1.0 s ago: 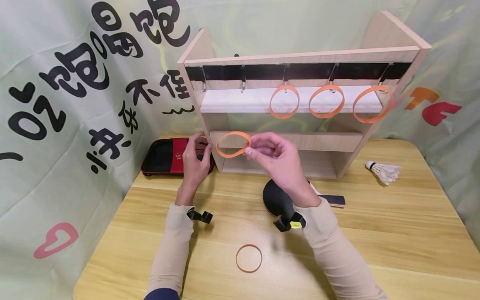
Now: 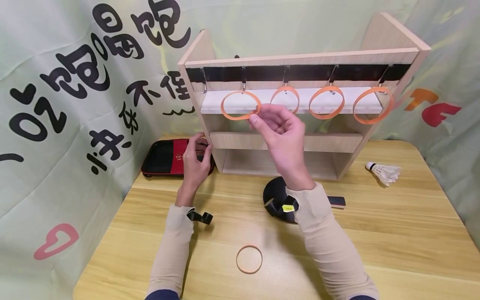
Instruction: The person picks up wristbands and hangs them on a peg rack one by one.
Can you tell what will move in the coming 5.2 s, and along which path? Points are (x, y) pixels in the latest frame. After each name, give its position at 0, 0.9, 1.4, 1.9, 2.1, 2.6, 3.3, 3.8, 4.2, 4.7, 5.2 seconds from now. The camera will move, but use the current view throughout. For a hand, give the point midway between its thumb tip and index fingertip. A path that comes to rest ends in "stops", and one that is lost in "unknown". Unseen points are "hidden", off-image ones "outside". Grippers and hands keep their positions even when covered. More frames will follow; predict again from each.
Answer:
right hand: (257, 114) (264, 113) (261, 121) (260, 124) (261, 124) (260, 124) (255, 139) (253, 163) (251, 177) (248, 193) (245, 212)

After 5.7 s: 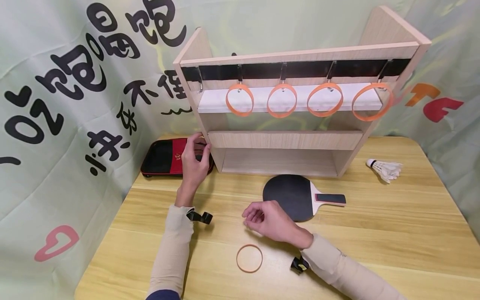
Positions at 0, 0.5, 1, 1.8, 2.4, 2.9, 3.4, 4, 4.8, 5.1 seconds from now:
orange wristband: (249, 258) (249, 258) (249, 258) (250, 259) (250, 251) (241, 237) (229, 220) (216, 191) (199, 158) (193, 149)
right hand: (249, 224) (249, 232) (253, 241) (256, 248) (254, 240) (251, 229) (242, 216) (230, 192) (214, 163) (210, 155)

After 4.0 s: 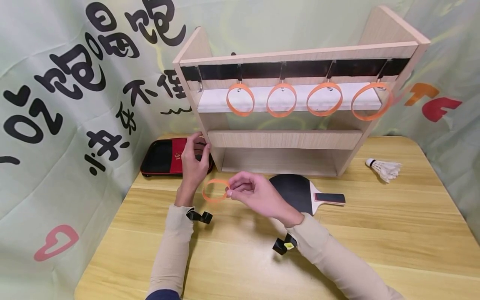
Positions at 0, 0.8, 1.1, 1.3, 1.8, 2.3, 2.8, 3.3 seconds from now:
orange wristband: (216, 191) (198, 158) (193, 149) (193, 140) (192, 116) (199, 98) (207, 99) (208, 105)
right hand: (230, 192) (214, 163) (209, 155) (209, 146) (210, 124) (214, 108) (220, 109) (221, 120)

